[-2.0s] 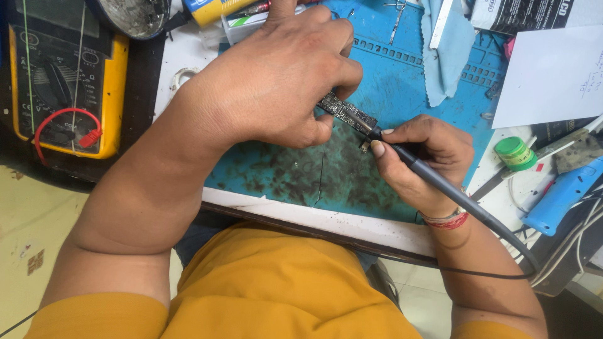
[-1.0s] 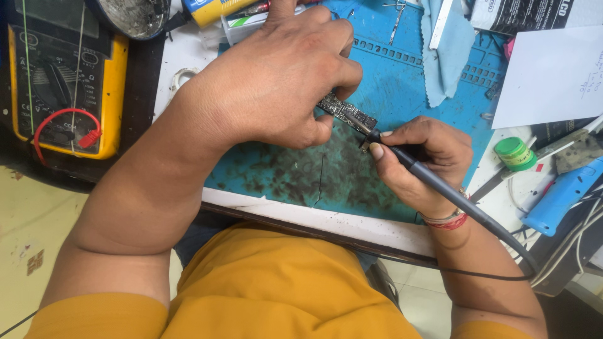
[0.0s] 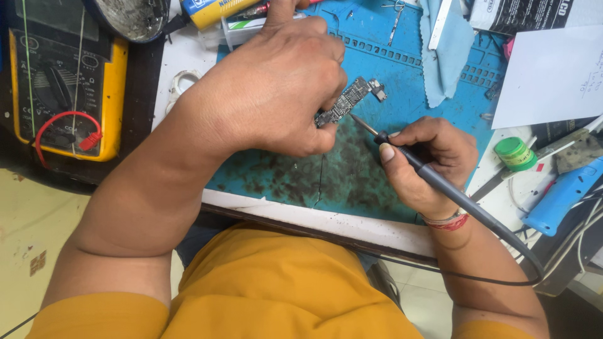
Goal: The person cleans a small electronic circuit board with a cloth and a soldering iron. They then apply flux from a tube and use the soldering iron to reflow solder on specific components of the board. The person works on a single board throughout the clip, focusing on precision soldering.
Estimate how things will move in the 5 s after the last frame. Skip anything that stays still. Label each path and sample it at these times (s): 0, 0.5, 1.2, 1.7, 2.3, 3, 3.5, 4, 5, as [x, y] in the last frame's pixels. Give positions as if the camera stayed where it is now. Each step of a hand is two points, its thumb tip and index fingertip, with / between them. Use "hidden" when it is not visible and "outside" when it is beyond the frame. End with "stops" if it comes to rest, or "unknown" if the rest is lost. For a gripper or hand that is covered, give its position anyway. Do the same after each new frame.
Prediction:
dark grey soldering iron: [436, 180] [427, 184] [424, 184] [424, 184] [424, 184] [424, 183] [424, 182] stops
left hand: [327, 131]/[313, 101] [321, 133]/[345, 90] [321, 134]/[341, 96] stops
right hand: [388, 145]/[399, 144] [377, 151]/[392, 149] [373, 152]/[389, 149] [374, 151]/[388, 148] [373, 151]/[388, 148] [372, 150]/[387, 147] [371, 151]/[387, 147] stops

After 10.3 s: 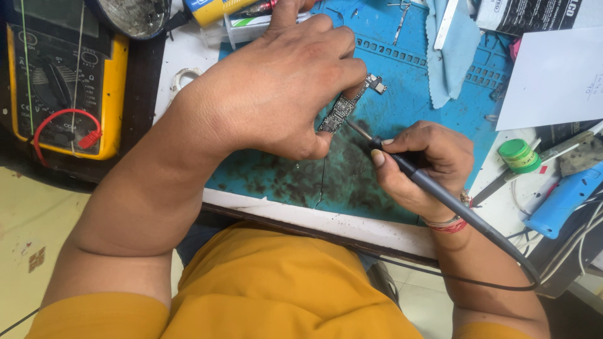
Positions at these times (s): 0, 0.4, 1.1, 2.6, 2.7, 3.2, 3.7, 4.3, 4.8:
left hand: [321, 139]/[341, 93] [321, 139]/[340, 95] [322, 140]/[339, 96] [323, 138]/[340, 96] [322, 139]/[339, 94] [323, 139]/[349, 80] [323, 138]/[349, 85] [321, 137]/[352, 84] [323, 135]/[330, 78]

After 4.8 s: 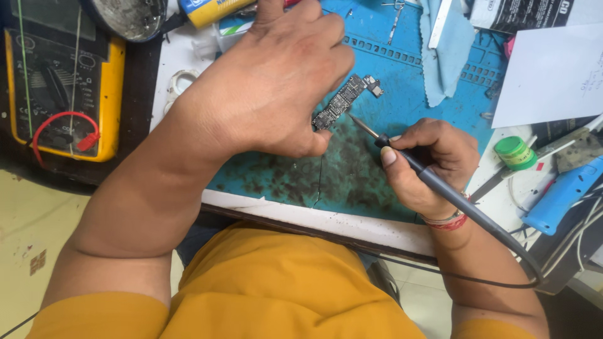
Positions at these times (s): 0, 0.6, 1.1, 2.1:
small circuit board: [343, 99] [339, 119] [344, 116] [343, 116]
dark grey soldering iron: [437, 183] [429, 179] [427, 179] [422, 180]
left hand: [321, 134]/[327, 77] [314, 124]/[319, 90] [318, 126]/[324, 96] [316, 124]/[322, 95]
right hand: [388, 147]/[402, 144] [378, 147]/[391, 142] [373, 148]/[387, 141] [371, 149]/[385, 143]

